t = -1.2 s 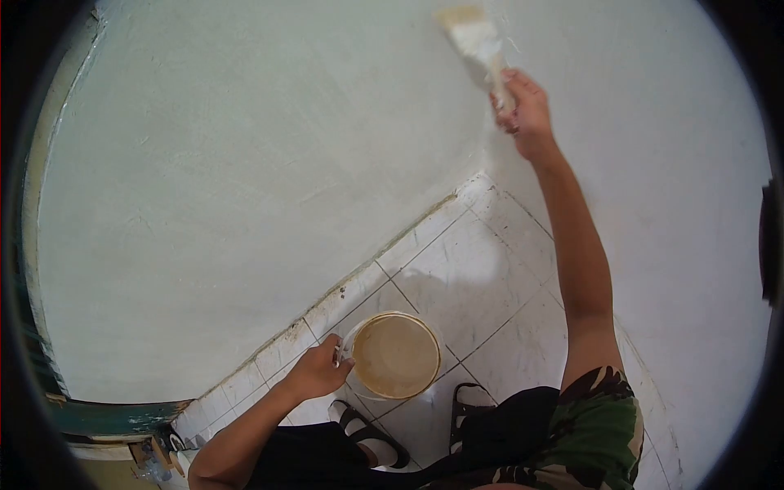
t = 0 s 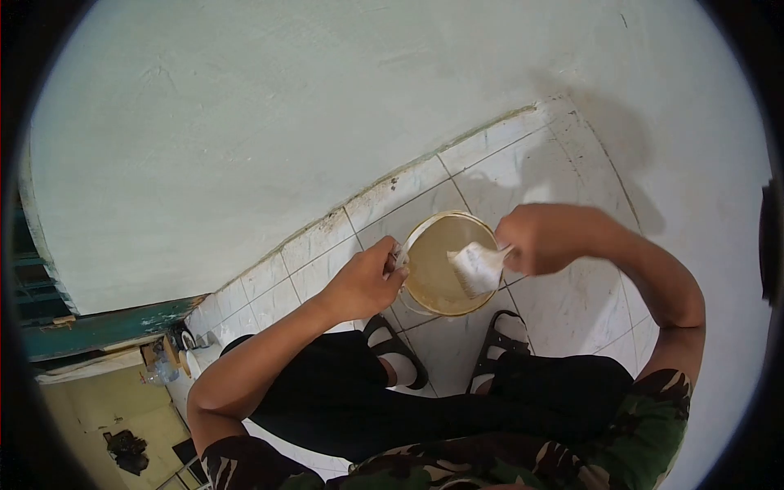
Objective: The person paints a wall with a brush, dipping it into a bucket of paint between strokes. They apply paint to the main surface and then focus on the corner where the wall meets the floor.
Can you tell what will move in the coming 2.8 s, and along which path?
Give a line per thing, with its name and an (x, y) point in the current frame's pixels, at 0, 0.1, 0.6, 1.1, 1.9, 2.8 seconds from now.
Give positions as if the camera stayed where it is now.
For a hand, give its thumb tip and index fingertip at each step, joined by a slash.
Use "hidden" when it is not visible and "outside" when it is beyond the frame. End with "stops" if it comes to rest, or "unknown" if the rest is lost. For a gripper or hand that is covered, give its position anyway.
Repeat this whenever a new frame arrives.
wide white paintbrush: (479, 267) (459, 269) (438, 263) (422, 258) (438, 263) (228, 348)
small bucket of beige paint: (450, 263) (448, 264) (447, 262) (447, 261) (431, 272) (233, 355)
left hand: (404, 271)/(396, 262) (403, 273)/(395, 263) (395, 269)/(390, 263) (392, 263)/(384, 259) (390, 271)/(385, 274) (209, 344)/(214, 347)
right hand: (520, 260)/(523, 255) (492, 273)/(495, 269) (452, 267)/(451, 268) (441, 260)/(429, 257) (459, 288)/(464, 275) (373, 263)/(388, 264)

